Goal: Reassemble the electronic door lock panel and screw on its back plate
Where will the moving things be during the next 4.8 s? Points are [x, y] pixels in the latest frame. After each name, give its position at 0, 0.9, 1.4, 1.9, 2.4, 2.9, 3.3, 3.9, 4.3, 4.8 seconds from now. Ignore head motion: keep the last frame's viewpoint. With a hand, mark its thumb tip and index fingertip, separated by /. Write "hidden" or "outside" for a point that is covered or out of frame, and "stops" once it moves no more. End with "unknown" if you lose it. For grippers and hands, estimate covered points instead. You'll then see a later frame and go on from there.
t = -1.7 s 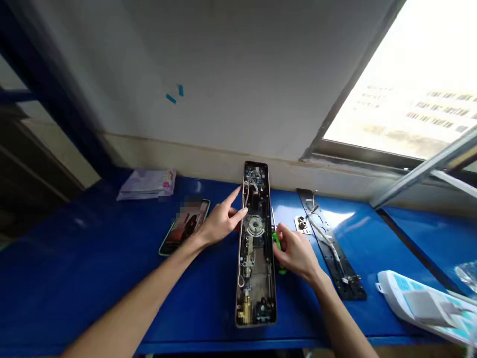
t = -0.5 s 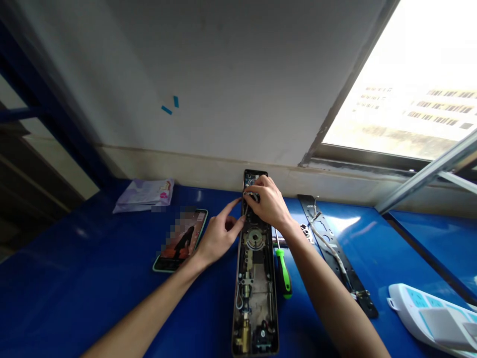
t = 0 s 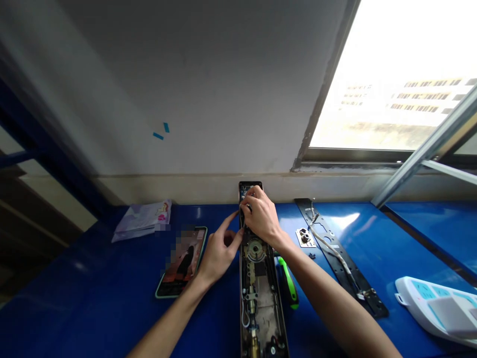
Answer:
short thin connector wire: hidden [242, 206] [244, 209] [244, 208] [238, 206] [246, 202] [248, 204] [250, 205] [251, 201] [253, 197]
long white lock cable: [241, 278] [234, 267] [235, 281] stops
left hand: [244, 229]/[240, 214] [229, 224]/[225, 207] [241, 227]/[236, 205] [246, 230]/[238, 208] [249, 231]/[228, 202] [246, 229]/[238, 211] [247, 230]/[241, 209] [248, 231]/[245, 210] stops
right hand: [244, 204]/[240, 207] [243, 202]/[236, 197] [246, 213]/[237, 204] [245, 208]/[239, 211] [241, 210]/[233, 198] [248, 203]/[247, 202] [254, 208]/[252, 205] [252, 211]/[255, 213] [254, 200]/[255, 202] [255, 195]/[256, 197]

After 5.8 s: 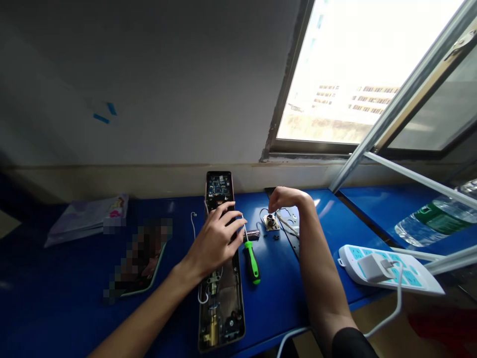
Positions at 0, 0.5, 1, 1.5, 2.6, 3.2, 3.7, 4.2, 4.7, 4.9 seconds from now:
left hand: [243, 230]/[249, 224] [246, 233]/[250, 230] [231, 219]/[236, 216] [218, 218]/[222, 205] [210, 213]/[205, 193] [210, 214]/[207, 193] [210, 214]/[204, 195] [209, 214]/[205, 195] stops
right hand: [266, 209]/[266, 206] [267, 211]/[267, 207] [247, 184]/[245, 186] [224, 211]/[229, 207] [225, 196]/[222, 192] [220, 202]/[218, 203] [220, 204]/[229, 207] [219, 209]/[224, 206] [219, 209]/[232, 212] [220, 211]/[233, 214]

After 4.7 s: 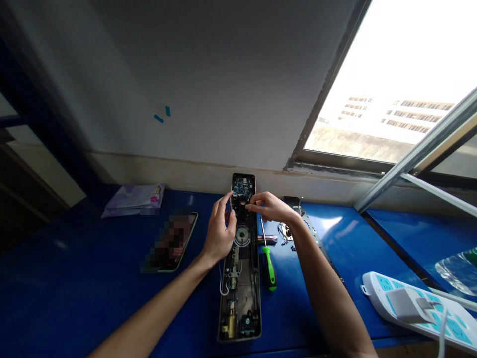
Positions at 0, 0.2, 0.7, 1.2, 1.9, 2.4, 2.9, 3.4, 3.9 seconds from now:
green and black screwdriver: [268, 259] [268, 259] [268, 259] [268, 259] [279, 233] [289, 204] [282, 183] [282, 176] [283, 179]
left hand: [232, 211]/[233, 193] [233, 211]/[235, 195] [236, 211]/[237, 197] [238, 212]/[239, 198] [238, 212]/[239, 198] [237, 212]/[235, 193] [250, 222]/[253, 220] [255, 224]/[256, 220] [241, 215]/[241, 197]
right hand: [243, 208]/[254, 213] [245, 210]/[255, 215] [251, 206]/[255, 211] [263, 225]/[272, 229] [265, 226]/[268, 227] [274, 198]/[276, 203] [276, 185]/[284, 177] [276, 169]/[290, 159] [279, 173]/[294, 157]

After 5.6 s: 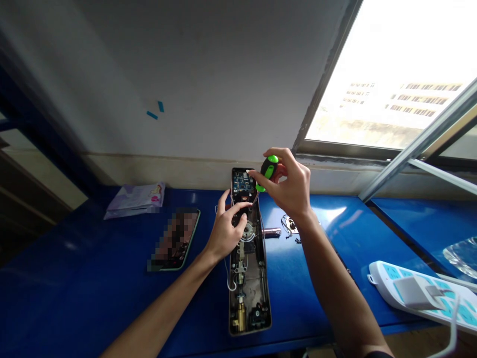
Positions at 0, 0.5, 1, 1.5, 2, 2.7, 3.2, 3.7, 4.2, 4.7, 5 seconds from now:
green and black screwdriver: [265, 177] [268, 180] [265, 183] [270, 187] [270, 187] [270, 188] [272, 188] [273, 188] [284, 179] [315, 173] [322, 184]
left hand: [244, 213]/[250, 206] [242, 212]/[250, 203] [242, 214]/[250, 203] [242, 214]/[249, 203] [242, 214]/[249, 203] [242, 214]/[249, 204] [242, 214]/[249, 203] [242, 214]/[249, 204] [242, 210]/[245, 202] [279, 209]/[277, 211] [276, 216]/[281, 223]
right hand: [251, 172]/[262, 161] [246, 168]/[267, 174] [261, 176]/[251, 160] [271, 180]/[255, 154] [272, 182]/[255, 155] [258, 177]/[257, 169] [260, 179]/[257, 169] [261, 179]/[257, 166] [286, 175]/[273, 149] [322, 167]/[313, 136] [322, 176]/[310, 157]

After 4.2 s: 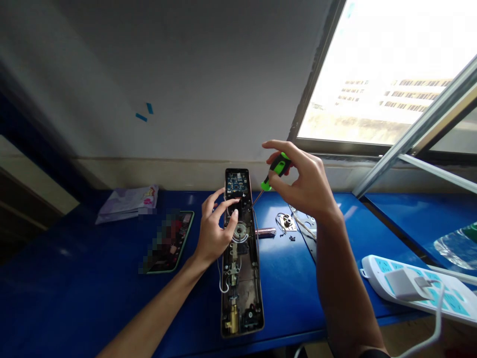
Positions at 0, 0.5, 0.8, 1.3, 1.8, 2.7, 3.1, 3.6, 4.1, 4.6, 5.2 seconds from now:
green and black screwdriver: [271, 178] [302, 172] [311, 182] [311, 184] [297, 180] [241, 192] [240, 194] [245, 197] [239, 202] [243, 203] [251, 205]
left hand: [234, 210]/[237, 202] [271, 208]/[270, 210] [269, 215]/[275, 222] [276, 205]/[280, 206] [231, 195]/[229, 189] [233, 207]/[231, 198] [230, 210]/[233, 196] [239, 228]/[237, 218] [245, 230]/[237, 216] stops
right hand: [274, 175]/[260, 149] [308, 165]/[298, 135] [310, 174]/[299, 155] [311, 176]/[299, 161] [294, 173]/[285, 152] [236, 187]/[232, 174] [235, 187]/[232, 175] [219, 180]/[254, 191] [235, 186]/[216, 175] [238, 198]/[214, 183] [252, 200]/[231, 178]

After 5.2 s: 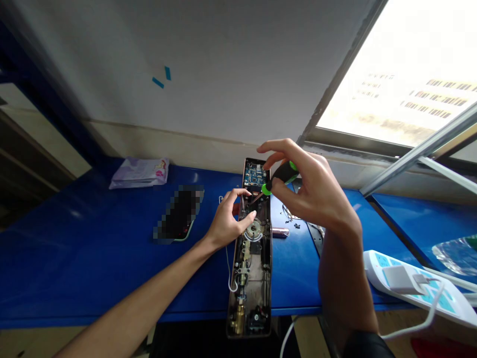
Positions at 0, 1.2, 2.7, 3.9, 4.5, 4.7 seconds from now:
green and black screwdriver: [273, 184] [269, 188] [273, 189] [275, 186] [281, 179] [295, 175]
left hand: [255, 213]/[250, 197] [254, 213]/[250, 198] [254, 213]/[250, 198] [254, 213]/[250, 198] [254, 211]/[247, 185] [255, 210]/[253, 190]
right hand: [274, 179]/[256, 154] [269, 173]/[244, 153] [271, 176]/[251, 163] [269, 173]/[255, 166] [284, 175]/[267, 150] [300, 168]/[285, 143]

